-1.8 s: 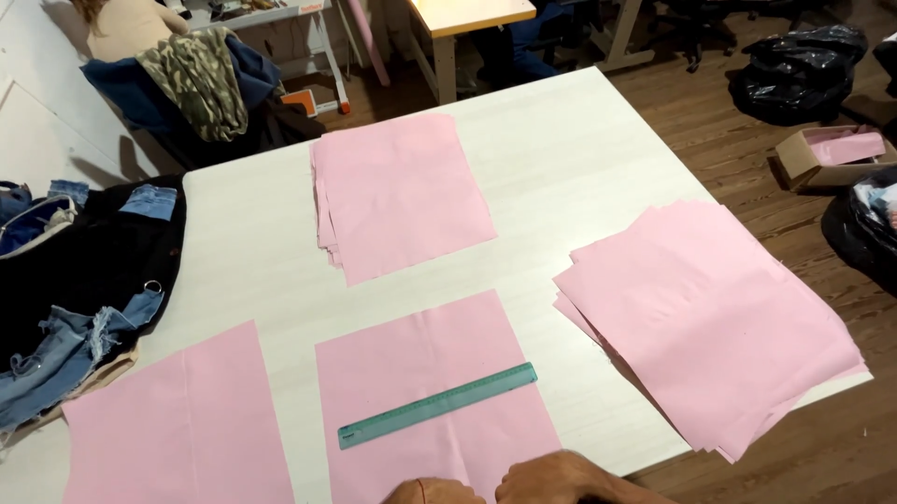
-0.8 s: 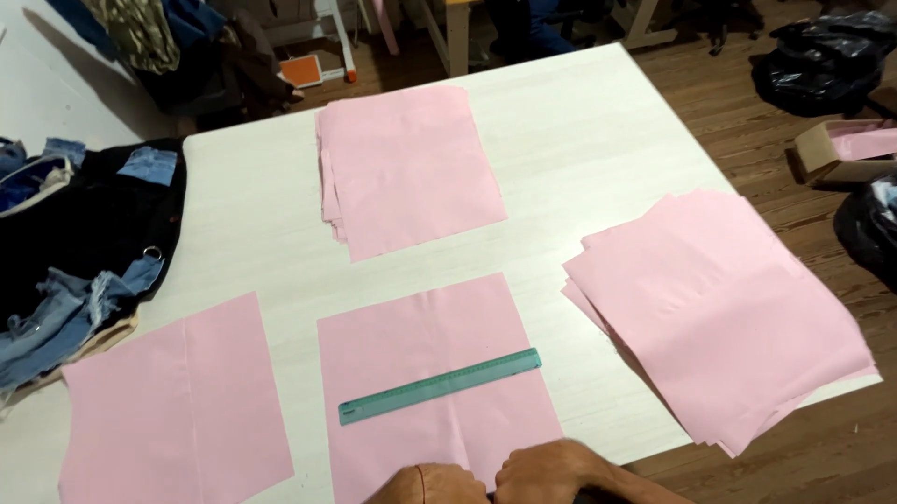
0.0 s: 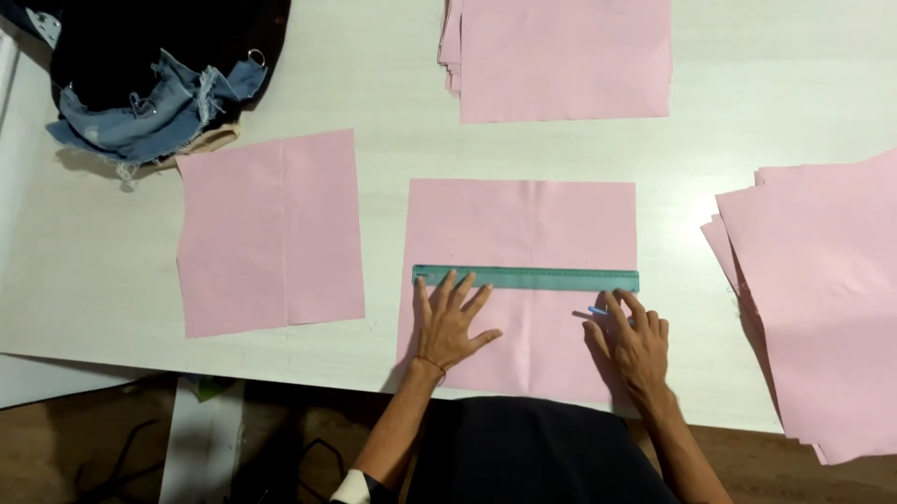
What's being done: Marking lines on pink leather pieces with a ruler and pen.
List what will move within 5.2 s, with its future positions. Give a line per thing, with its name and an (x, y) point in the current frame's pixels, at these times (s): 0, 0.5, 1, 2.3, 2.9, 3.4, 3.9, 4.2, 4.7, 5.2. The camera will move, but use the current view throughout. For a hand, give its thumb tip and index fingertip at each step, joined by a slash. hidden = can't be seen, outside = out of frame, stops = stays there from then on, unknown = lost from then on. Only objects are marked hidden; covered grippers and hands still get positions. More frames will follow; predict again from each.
green plastic ruler: (526, 279) (530, 263) (528, 261) (503, 270) (515, 269) (516, 264) (525, 288) (531, 303) (552, 290) (518, 236)
blue ballpoint pen: (603, 312) (605, 309) (606, 307) (449, 239) (446, 239) (631, 261) (727, 301) (676, 308) (617, 301) outside
pink leather piece: (520, 287) (520, 287) (520, 287) (520, 287) (520, 287) (520, 287) (520, 287) (520, 287) (507, 283) (767, 238)
left hand: (501, 333)/(486, 285) (505, 332)/(484, 277) (506, 333)/(486, 277) (499, 339)/(479, 283) (506, 338)/(474, 293) (507, 342)/(489, 279) (492, 325)/(477, 294) (482, 318)/(478, 289) (489, 326)/(483, 303) (466, 285)/(452, 265)
right hand: (588, 326)/(607, 295) (590, 324)/(613, 289) (591, 322)/(613, 288) (426, 246)/(435, 244) (429, 249)/(437, 244) (599, 264)/(608, 266) (710, 287)/(692, 282) (662, 310)/(665, 311) (598, 308)/(609, 309) outside/(882, 323)

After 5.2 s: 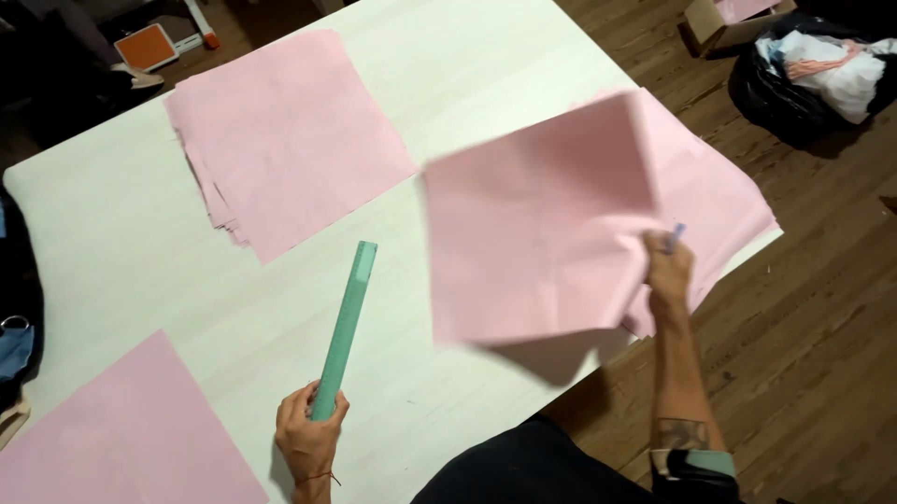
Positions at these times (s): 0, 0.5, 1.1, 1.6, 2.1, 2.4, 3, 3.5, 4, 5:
green plastic ruler: (343, 333) (361, 337) (263, 370) (252, 368) (421, 361) (430, 386) (415, 366) (442, 337) (437, 324) (404, 340)
blue ballpoint pen: (674, 238) (725, 272) (380, 227) (372, 306) (496, 308) (518, 319) (500, 359) (500, 361) (499, 363) (483, 342)
pink leather piece: (540, 227) (636, 225) stops
pink leather piece: (294, 140) (294, 140) (332, 122) (325, 215) (404, 369) (412, 368) (400, 349) stops
left hand: (342, 395)/(320, 384) (348, 396)/(331, 387) (290, 433)/(267, 429) (289, 431)/(268, 423) (374, 410)/(360, 384) (378, 385)/(396, 362) (417, 356)/(387, 308) (443, 334)/(413, 276) (440, 328)/(414, 268) (385, 390)/(334, 372)
right hand: (646, 236)/(638, 245) (698, 267)/(723, 274) (386, 223)/(377, 200) (381, 285)/(365, 280) (506, 299)/(484, 300) (512, 327)/(504, 315) (495, 361)/(492, 330) (489, 368)/(489, 331) (486, 368)/(488, 331) (489, 327)/(473, 319)

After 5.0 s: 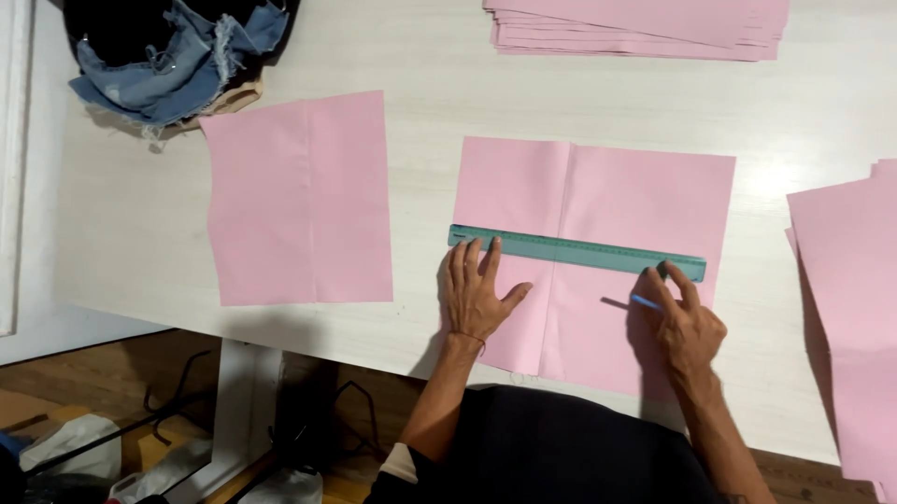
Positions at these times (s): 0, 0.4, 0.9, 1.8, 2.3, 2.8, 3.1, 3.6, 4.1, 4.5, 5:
green plastic ruler: (575, 252) (574, 251) (566, 252) (558, 251) (595, 278) (607, 274) (614, 270) stops
blue ballpoint pen: (649, 304) (650, 304) (643, 308) (629, 307) (673, 383) (687, 365) (700, 361) (667, 303) (653, 301) (653, 300) (662, 304)
left hand: (533, 288)/(496, 242) (533, 289)/(492, 244) (530, 289)/(492, 245) (528, 278)/(490, 233) (605, 275)/(607, 201) (608, 271)/(621, 201) (616, 274)/(626, 200) (620, 278)/(631, 203) stops
right hand: (667, 294)/(656, 275) (650, 293)/(652, 268) (645, 293)/(646, 271) (630, 297)/(632, 280) (667, 378)/(628, 360) (718, 359)/(658, 347) (731, 350)/(673, 337) (650, 282)/(658, 282) (639, 275)/(651, 285) (640, 275)/(652, 286) (650, 278)/(661, 289)

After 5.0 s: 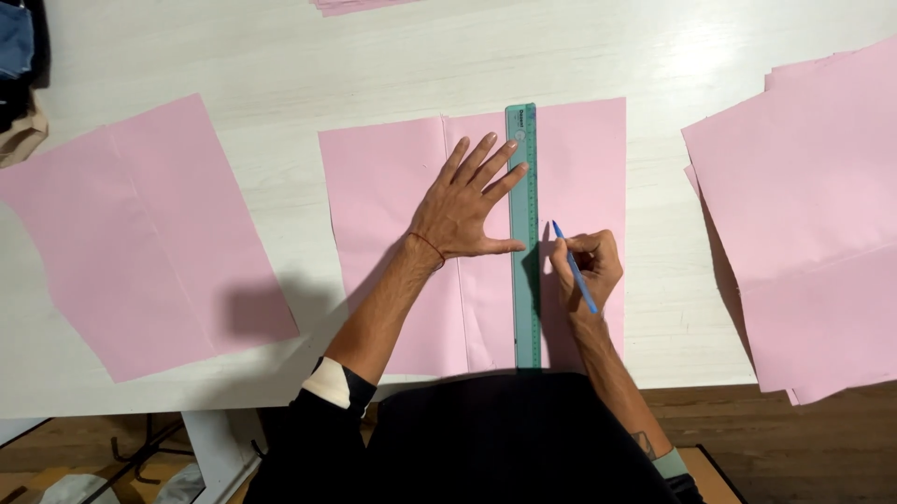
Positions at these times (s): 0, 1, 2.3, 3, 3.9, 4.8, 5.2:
green plastic ruler: (524, 238) (385, 267) (385, 261) (386, 257) (402, 287) (476, 250) (475, 244)
blue ballpoint pen: (575, 267) (593, 264) (433, 289) (433, 286) (596, 304) (575, 282) (579, 282)
left hand: (527, 255)/(522, 166) (390, 272)/(375, 192) (395, 280)/(375, 194) (397, 280)/(378, 194) (381, 291)/(341, 238) (440, 310)/(420, 271) (444, 306)/(423, 266)
right hand: (560, 241)/(571, 251) (580, 235)/(590, 247) (414, 267)/(431, 277) (412, 264)/(427, 273) (583, 270)/(576, 259) (559, 278)/(581, 242) (562, 273)/(588, 237)

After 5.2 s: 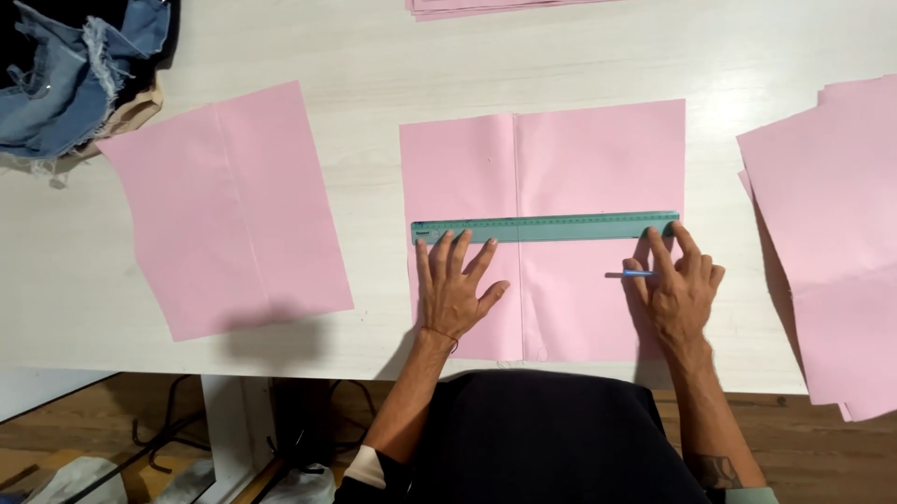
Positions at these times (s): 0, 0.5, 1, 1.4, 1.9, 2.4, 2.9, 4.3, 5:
green plastic ruler: (544, 228) (545, 225) (543, 225) (541, 228) (541, 226) (541, 226) (540, 235) (521, 190) (489, 176)
blue ballpoint pen: (642, 274) (641, 271) (641, 265) (684, 233) (440, 206) (476, 208) (874, 238) outside (731, 88)
pink leather piece: (544, 235) (544, 235) (544, 235) (544, 235) (544, 235) (544, 235) (544, 235) outside outside
left hand: (509, 285)/(493, 244) (508, 283)/(493, 242) (523, 286)/(504, 235) (530, 291)/(506, 235) (531, 296)/(501, 244) (532, 301)/(501, 251) (525, 299)/(508, 243) (481, 260)/(461, 232) (457, 254)/(430, 226)
right hand: (624, 266)/(654, 231) (624, 262)/(654, 227) (623, 260)/(652, 224) (657, 204)/(639, 201) (430, 213)/(436, 207) (470, 212)/(478, 208) (836, 231)/(836, 234) outside (705, 101)/(733, 60)

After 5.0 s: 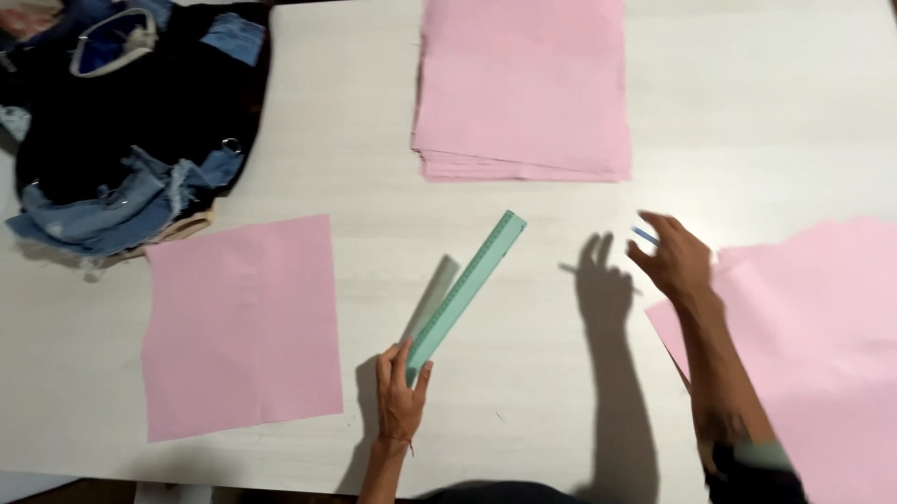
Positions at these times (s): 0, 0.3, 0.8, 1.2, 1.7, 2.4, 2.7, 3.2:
green plastic ruler: (461, 297) (440, 298) (445, 292) (426, 292) (502, 384) stops
blue ballpoint pen: (649, 237) (612, 149) (605, 181) (494, 398) (608, 427) (603, 414) (607, 410) (608, 429)
pink leather piece: (523, 77) (520, 61) (519, 102) (521, 285) (513, 405) stops
left hand: (431, 365)/(408, 339) (417, 365)/(393, 342) (415, 361)/(390, 336) (403, 370)/(376, 344) (461, 391)/(472, 359) (469, 430)/(451, 396) stops
right hand: (631, 245)/(647, 217) (576, 160)/(597, 131) (587, 169)/(594, 167) (499, 375)/(483, 367) (589, 427)/(591, 406) (585, 410)/(596, 380) (592, 409)/(599, 380) (590, 411)/(599, 389)

